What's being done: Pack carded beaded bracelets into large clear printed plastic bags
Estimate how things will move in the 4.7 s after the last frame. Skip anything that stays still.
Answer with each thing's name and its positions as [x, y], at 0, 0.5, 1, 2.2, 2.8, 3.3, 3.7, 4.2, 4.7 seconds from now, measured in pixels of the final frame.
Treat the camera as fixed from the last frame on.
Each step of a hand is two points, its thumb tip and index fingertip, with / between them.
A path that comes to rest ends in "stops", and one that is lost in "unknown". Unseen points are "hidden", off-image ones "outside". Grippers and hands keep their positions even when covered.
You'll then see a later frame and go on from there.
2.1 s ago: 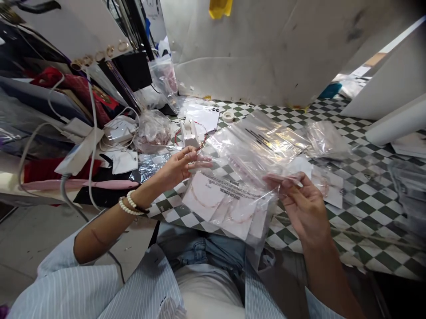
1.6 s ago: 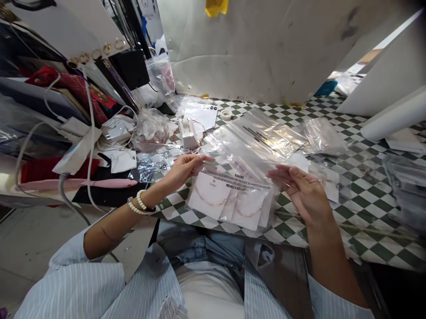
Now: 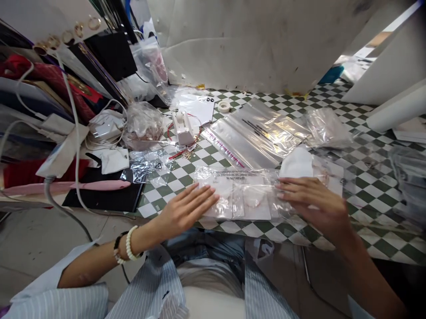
clear printed bag with two carded bracelets: [238, 194] [238, 198] [239, 203] [241, 199] stops
left hand: [205, 210]/[221, 196] [205, 229]/[216, 216] [199, 241]/[213, 229] [229, 206]/[237, 181] [235, 198]/[233, 171] [234, 198]/[232, 173] [225, 193]/[229, 174] [236, 198]/[236, 177] [222, 191]/[218, 168]
right hand: [288, 202]/[279, 197] [291, 219]/[276, 209] [292, 227]/[280, 217] [253, 213]/[256, 186] [245, 194]/[248, 171] unknown

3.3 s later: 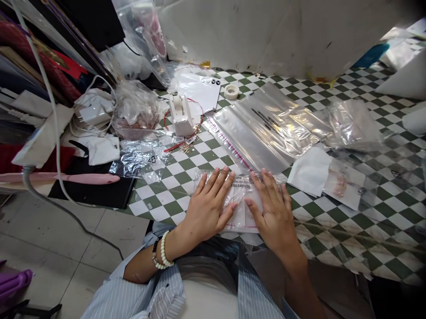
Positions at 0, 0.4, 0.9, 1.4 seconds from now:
left hand: [235, 202]/[235, 174] [225, 196]/[231, 174] [236, 203]/[239, 178] [222, 195]/[219, 168]

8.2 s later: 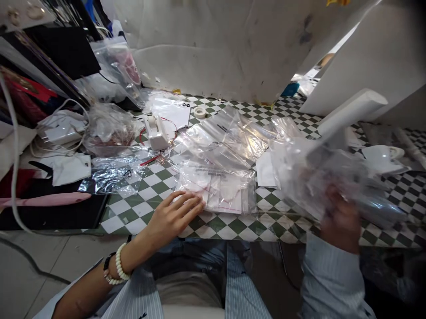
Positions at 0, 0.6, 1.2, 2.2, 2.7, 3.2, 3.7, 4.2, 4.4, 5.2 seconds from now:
bunch of wrapped bracelet cards: [313, 177] [290, 170] [291, 176] stops
large clear printed plastic bag: [210, 155] [210, 155] [210, 155] [210, 155] [210, 155] [210, 155] [210, 155] [219, 151] [220, 147] [220, 142]
left hand: [196, 210]/[206, 203] [194, 172]/[194, 176] [187, 208]/[202, 180] outside/[351, 310] unknown
right hand: [314, 178]/[316, 175] [303, 177]/[328, 175] [265, 191]/[259, 191] unknown

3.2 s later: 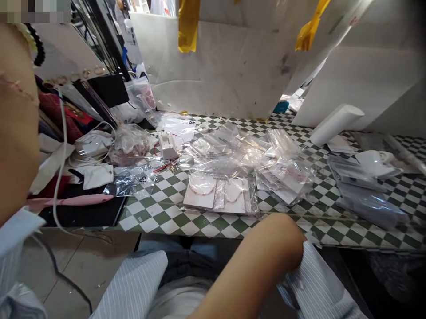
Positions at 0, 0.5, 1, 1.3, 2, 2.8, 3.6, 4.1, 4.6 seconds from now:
large clear printed plastic bag: [213, 157] [213, 157] [220, 158] [220, 154] [221, 151] [255, 126] [249, 170] [242, 174] [234, 178]

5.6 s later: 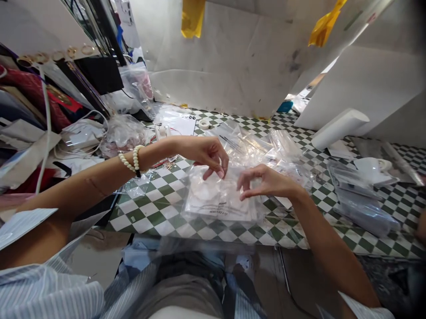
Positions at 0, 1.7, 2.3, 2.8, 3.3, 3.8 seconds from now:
large clear printed plastic bag: [218, 199] [204, 189] [205, 195] [197, 203] [200, 204] [197, 194]
pink bracelet on white card: hidden hidden [254, 150] [233, 134] [236, 144] [214, 136]
left hand: [225, 176]/[222, 180] [223, 143]/[227, 145] [224, 161]/[224, 154] [207, 178]/[210, 162] [204, 167]/[199, 166] [207, 158]/[206, 160]

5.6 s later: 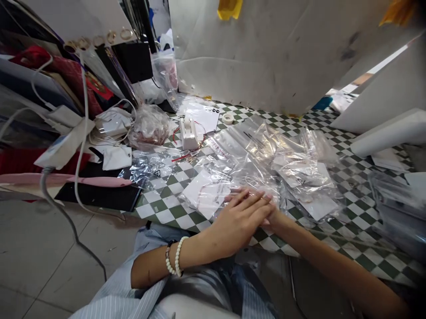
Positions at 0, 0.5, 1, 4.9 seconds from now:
large clear printed plastic bag: [230, 193] [223, 203] [224, 205] [210, 201]
pink bracelet on white card: [205, 193] [196, 212] [200, 214] [185, 205]
left hand: [259, 222]/[272, 205] [264, 215]/[267, 196] [206, 190]/[212, 176] [245, 206]/[249, 206]
right hand: [227, 206]/[225, 201] [229, 208]/[221, 200] [213, 209]/[223, 217] [244, 194]/[251, 193]

